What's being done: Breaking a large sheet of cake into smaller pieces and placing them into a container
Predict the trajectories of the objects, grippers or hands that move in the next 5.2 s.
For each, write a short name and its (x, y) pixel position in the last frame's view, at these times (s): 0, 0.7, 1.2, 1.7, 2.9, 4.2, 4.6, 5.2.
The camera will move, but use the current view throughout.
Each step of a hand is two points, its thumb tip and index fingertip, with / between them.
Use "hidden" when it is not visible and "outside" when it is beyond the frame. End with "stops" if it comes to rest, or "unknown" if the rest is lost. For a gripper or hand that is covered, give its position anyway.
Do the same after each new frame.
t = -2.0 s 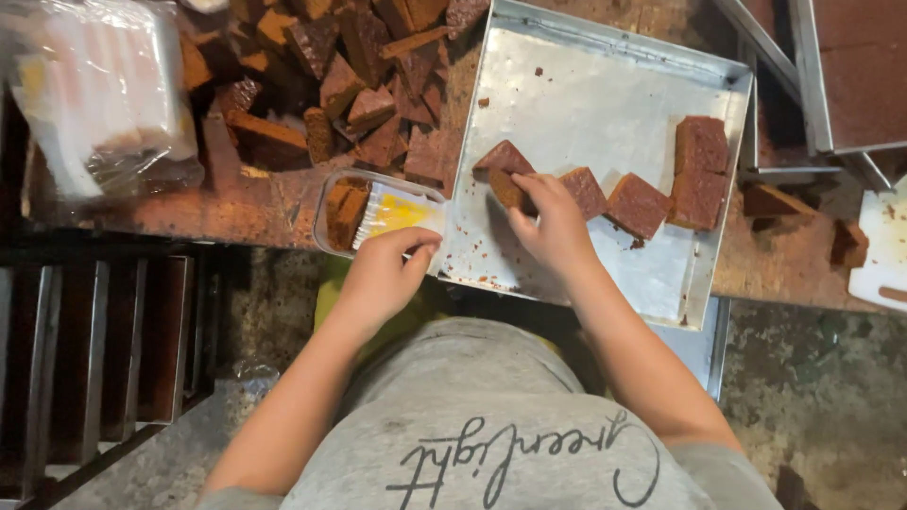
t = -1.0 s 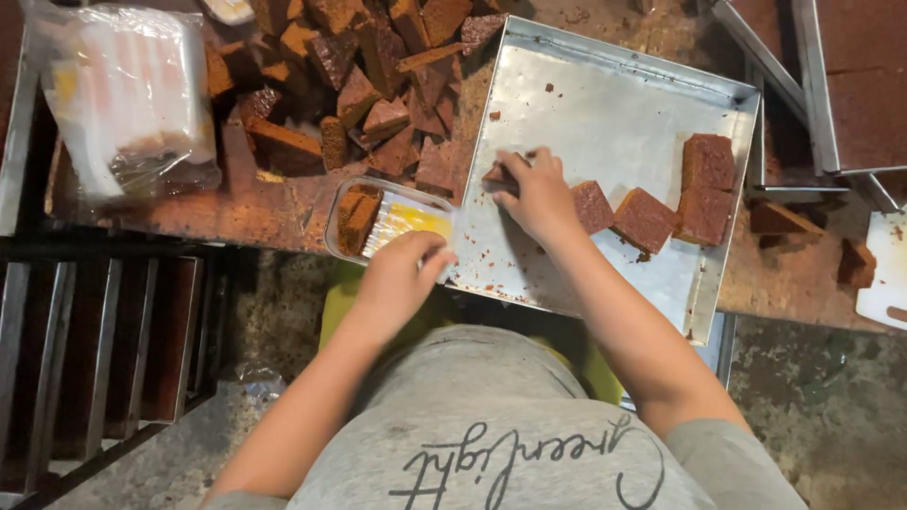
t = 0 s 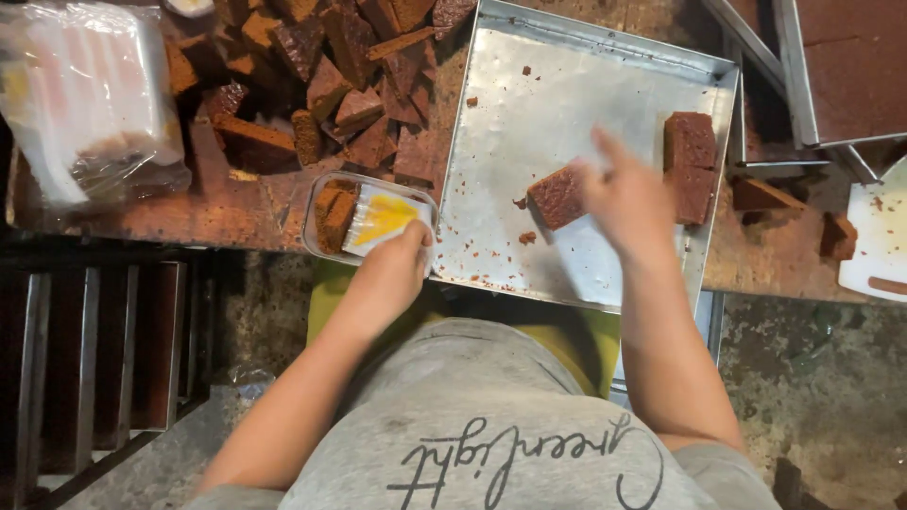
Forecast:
triangular cake piece: (560, 188) (547, 225) (522, 258) hidden hidden hidden hidden hidden
triangular cake piece: (621, 211) (621, 211) (621, 211) (621, 211) (621, 211) (621, 211) (532, 221) (475, 231)
clear plastic wrapper: (414, 231) (467, 226) (516, 253) hidden hidden hidden hidden hidden
clear plastic wrapper: hidden hidden hidden hidden (417, 238) (704, 39) hidden hidden
clear plastic wrapper: hidden hidden hidden hidden hidden (415, 230) (421, 243) (462, 225)
left hand: (422, 256)/(424, 244) (436, 240)/(456, 219) (465, 258)/(491, 239) (412, 243)/(417, 232) (430, 258)/(424, 251) (432, 245)/(430, 218) (424, 246)/(431, 240) (448, 255)/(474, 200)
right hand: (573, 166)/(594, 139) (575, 230)/(581, 210) (536, 250)/(511, 232) (526, 226)/(535, 205) (575, 227)/(583, 188) (648, 191)/(704, 124) (523, 231)/(530, 205) (505, 265)/(475, 219)

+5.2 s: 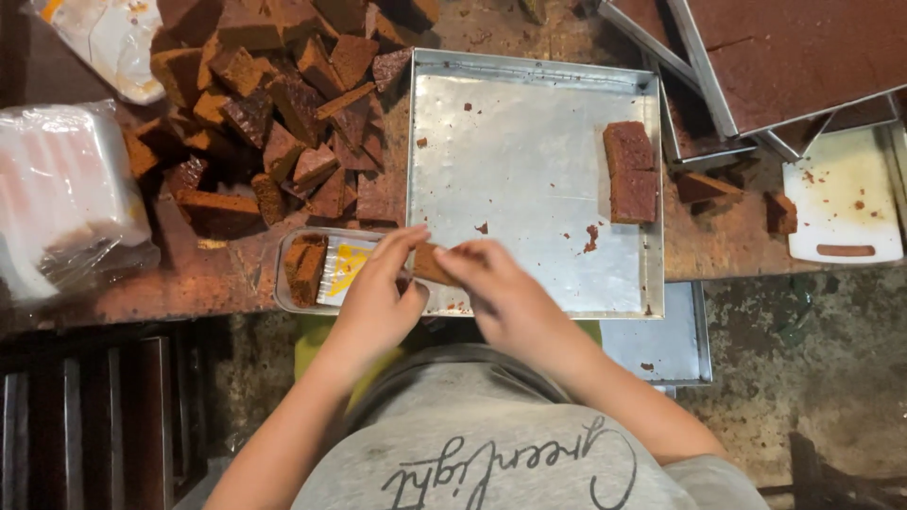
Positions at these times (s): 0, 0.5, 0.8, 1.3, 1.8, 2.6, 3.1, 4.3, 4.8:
triangular cake piece: (434, 264) (497, 255) hidden hidden hidden hidden hidden hidden hidden
triangular cake piece: (636, 140) (636, 140) (625, 136) (606, 149) (548, 226) hidden hidden hidden hidden
triangular cake piece: (621, 156) (621, 156) (615, 151) (596, 156) (509, 257) (509, 257) (503, 253) (429, 268) hidden
triangular cake piece: (626, 190) (626, 190) (626, 190) (626, 190) (626, 190) (626, 190) (626, 190) (626, 190) (607, 206)
clear plastic wrapper: (422, 259) (492, 260) hidden hidden hidden hidden hidden hidden hidden
clear plastic wrapper: hidden hidden (385, 274) (380, 274) (381, 249) hidden hidden hidden hidden
clear plastic wrapper: hidden hidden hidden hidden hidden (386, 249) (398, 252) (427, 263) hidden
left hand: (414, 290)/(430, 235) (422, 283)/(443, 271) (401, 295)/(397, 288) (386, 279)/(391, 287) (389, 264)/(389, 252) (402, 278)/(401, 268) (399, 278)/(413, 264) (410, 283)/(425, 230) (405, 288)/(405, 281)
right hand: (468, 291)/(431, 253) (514, 257)/(488, 248) (594, 165)/(636, 128) (582, 170)/(619, 134) (544, 236)/(566, 225) (593, 195)/(584, 160) (503, 263)/(498, 238) (463, 298)/(426, 262) (582, 206)/(599, 171)

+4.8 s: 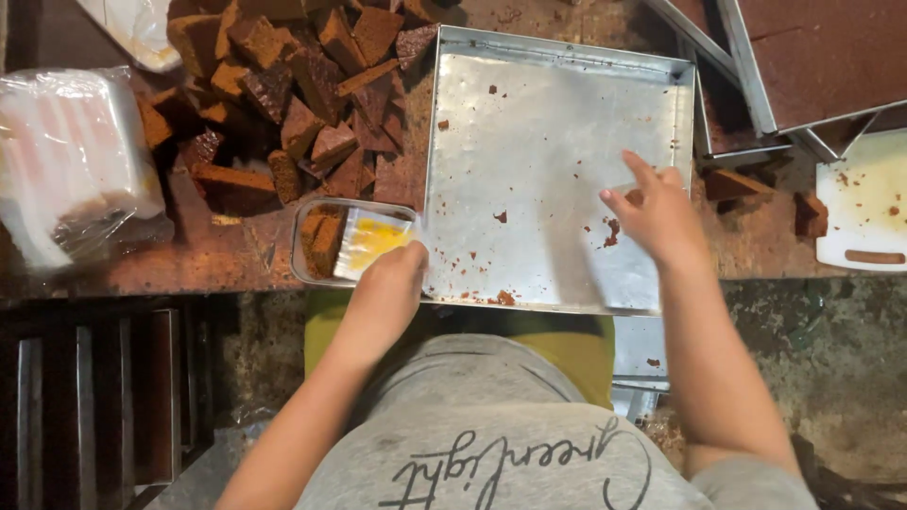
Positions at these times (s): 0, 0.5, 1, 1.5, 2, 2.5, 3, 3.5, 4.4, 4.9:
shallow square metal tray: (558, 173) (558, 173) (558, 173) (558, 173) (558, 173) (558, 173) (558, 173) (558, 173) (841, 297) (738, 381)
triangular cake piece: (633, 198) (562, 227) (479, 262) (512, 258) hidden hidden hidden hidden hidden hidden
triangular cake piece: (667, 214) (667, 214) (667, 214) (667, 214) (614, 235) (479, 266) (465, 251) hidden hidden hidden
clear plastic wrapper: (405, 244) (406, 243) (441, 263) (506, 255) hidden hidden hidden hidden hidden hidden
clear plastic wrapper: hidden hidden hidden hidden (399, 262) (468, 261) (464, 244) hidden hidden hidden
left hand: (420, 274)/(421, 267) (434, 265)/(429, 260) (431, 271)/(444, 241) (437, 272)/(461, 250) (396, 274)/(405, 263) (455, 290)/(487, 231) (511, 308)/(542, 280) (375, 287)/(388, 255) (329, 266)/(339, 239) (277, 268)/(280, 234)
right hand: (606, 197)/(626, 161) (561, 247)/(582, 226) (509, 286)/(496, 258) (529, 258)/(510, 244) (580, 249)/(620, 236) (492, 292)/(477, 259) (499, 278)/(487, 285) (732, 228)/(711, 273) (747, 377)/(758, 365) (691, 428)/(707, 424)

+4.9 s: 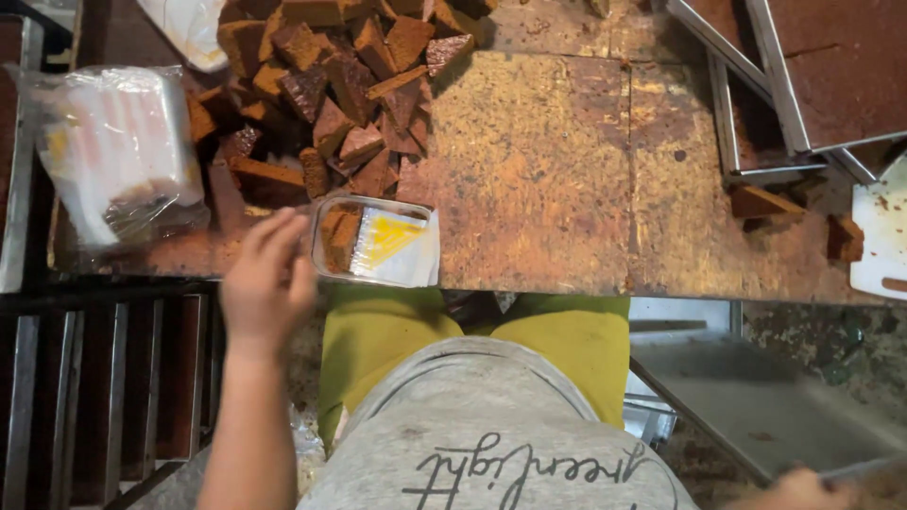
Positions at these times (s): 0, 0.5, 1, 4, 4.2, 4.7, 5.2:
shallow square metal tray: (758, 408) (726, 355) (688, 351) (688, 362) stops
metal tray with scored sheet cake: hidden outside outside hidden (652, 136) (634, 238) (581, 187)
triangular cake piece: hidden hidden hidden hidden hidden (485, 336) (470, 298)
triangular cake piece: hidden hidden hidden hidden hidden (502, 325) (487, 285)
left hand: (300, 256)/(304, 223) (79, 334)/(64, 302) (97, 326)/(86, 297) unknown
right hand: (706, 454)/(724, 452) (689, 407)/(707, 412) (674, 362)/(669, 365) (501, 117)/outside (709, 139)/(757, 115) (632, 336)/(638, 341) (557, 331)/(568, 318)

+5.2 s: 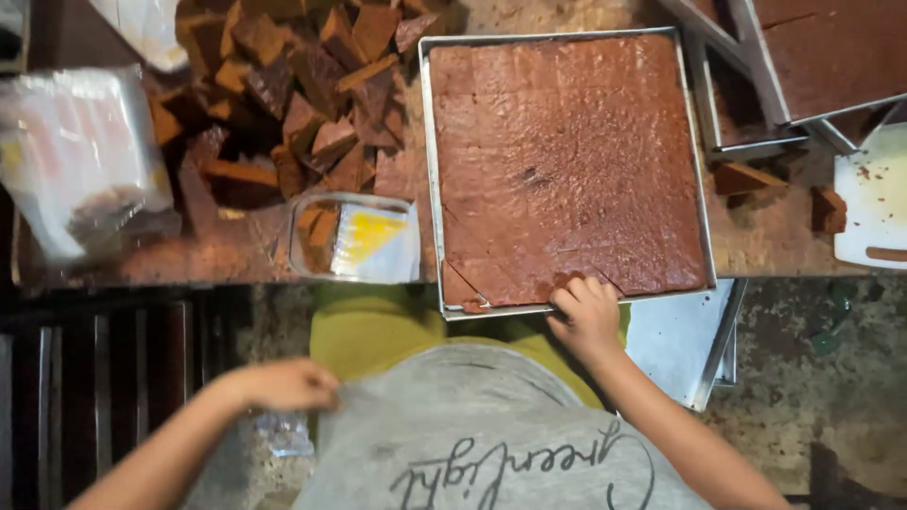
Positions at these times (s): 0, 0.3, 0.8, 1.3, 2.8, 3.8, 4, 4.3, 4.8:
metal tray with scored sheet cake: (564, 170) (549, 161) stops
triangular cake piece: (458, 290) (445, 281) (464, 256) (464, 235) hidden hidden hidden hidden hidden
triangular cake piece: (475, 276) (463, 263) (463, 268) (463, 273) (457, 225) (450, 246) (514, 237) hidden hidden
triangular cake piece: hidden hidden hidden hidden hidden hidden (445, 242) (447, 247) (468, 210)
clear plastic wrapper: hidden hidden hidden hidden (402, 248) (429, 225) (510, 243) hidden hidden
left hand: (336, 414)/(338, 420) (338, 341)/(315, 327) (423, 257)/(408, 242) (399, 245)/(401, 236) (401, 251)/(407, 242) (443, 291)/(476, 255) (433, 269)/(435, 246) (418, 266)/(411, 263) (393, 261)/(409, 222)
right hand: (548, 318)/(558, 304) (449, 321)/(448, 309) (472, 268)/(481, 248) (495, 249)/(499, 224) (482, 232)/(480, 204) (473, 261)/(468, 233) (533, 231)/(514, 202) (447, 261)/(436, 214) (490, 225)/(498, 194)

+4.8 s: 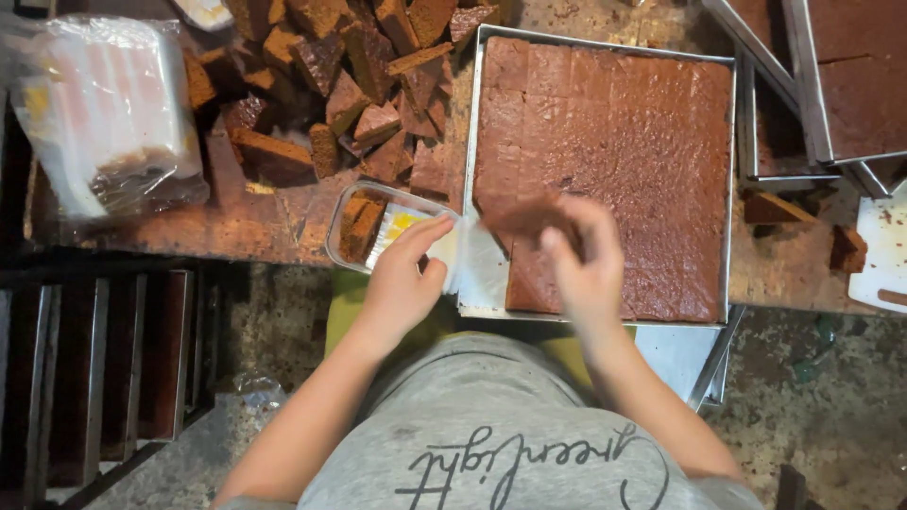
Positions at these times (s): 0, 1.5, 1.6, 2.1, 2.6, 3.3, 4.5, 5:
triangular cake piece: hidden (519, 191) (582, 184) hidden hidden hidden hidden hidden
triangular cake piece: (524, 290) (524, 290) (524, 290) (524, 290) (526, 261) (546, 111) hidden hidden
triangular cake piece: hidden hidden hidden (531, 274) (531, 274) (531, 274) (482, 262) hidden
clear plastic wrapper: hidden (443, 253) (441, 251) (449, 233) (441, 234) (564, 60) hidden hidden
clear plastic wrapper: hidden hidden hidden hidden hidden (436, 226) (474, 252) hidden
left hand: (434, 260)/(456, 223) (440, 274)/(445, 265) (447, 276)/(448, 270) (439, 248)/(442, 243) (430, 248)/(433, 237) (452, 245)/(455, 228) (460, 260)/(484, 224) (448, 265)/(448, 258)
right hand: (539, 236)/(552, 206) (520, 205)/(524, 165) (599, 189)/(621, 159) (632, 252)/(645, 239) (532, 278)/(545, 254) (560, 184)/(573, 138) (497, 271)/(482, 242) (552, 207)/(541, 167)

